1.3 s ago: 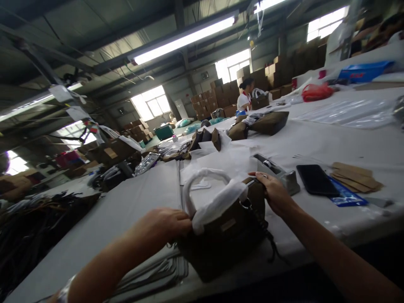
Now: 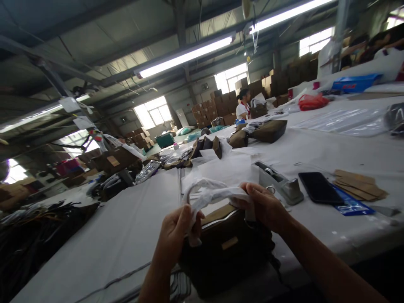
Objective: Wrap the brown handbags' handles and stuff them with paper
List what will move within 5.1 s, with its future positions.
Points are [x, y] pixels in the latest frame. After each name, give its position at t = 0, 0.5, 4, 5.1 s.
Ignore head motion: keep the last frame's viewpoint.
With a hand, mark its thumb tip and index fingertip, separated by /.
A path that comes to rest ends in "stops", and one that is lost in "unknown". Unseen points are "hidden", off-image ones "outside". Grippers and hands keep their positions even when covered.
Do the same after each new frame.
brown handbag with white-wrapped handles: [227, 251] [227, 251] [229, 229] [213, 218]
left hand: [186, 206]/[196, 225] [218, 199]/[219, 220] [200, 194]/[207, 191] [203, 183]/[198, 189]
right hand: [246, 186]/[243, 203] [240, 193]/[233, 190] [246, 209]/[247, 194] [270, 200]/[267, 198]

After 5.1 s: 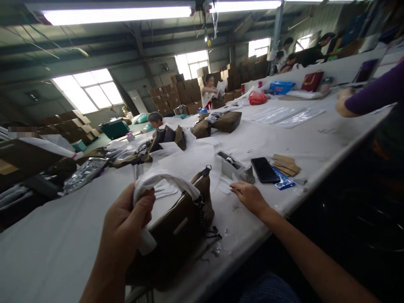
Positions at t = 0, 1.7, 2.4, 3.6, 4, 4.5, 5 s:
brown handbag with white-wrapped handles: [174, 236] [161, 262] [158, 270] [143, 302] outside [155, 279] [171, 249]
white serrated plastic tie strip: [227, 185] [198, 204] [178, 193] [167, 188] [164, 179] [169, 220] [169, 220]
left hand: [158, 191]/[152, 199] [160, 201]/[161, 195] [113, 195]/[139, 178] [142, 199]/[147, 188] [139, 192]/[132, 169] [73, 176]/[94, 157] [147, 195]/[150, 178]
right hand: [232, 188]/[229, 187] [218, 222]/[214, 216] [172, 206]/[162, 214] [145, 199]/[153, 208] [148, 196]/[157, 175] [175, 217]/[158, 216] [238, 208]/[232, 203]

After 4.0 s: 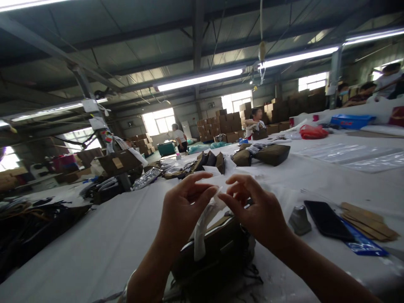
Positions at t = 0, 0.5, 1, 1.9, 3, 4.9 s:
brown handbag with white-wrapped handles: [213, 257] [216, 257] [223, 246] [211, 250] [211, 253] hidden
white serrated plastic tie strip: [218, 192] [220, 226] stops
left hand: [219, 189]/[213, 176] [196, 173]/[196, 166] [209, 198]/[212, 187] [264, 282]/[262, 253] [246, 247]/[240, 232] unknown
right hand: [220, 195]/[224, 184] [230, 220]/[220, 213] [287, 248]/[278, 239] [270, 273]/[263, 271] [271, 232]/[266, 230] [286, 241]/[281, 239]

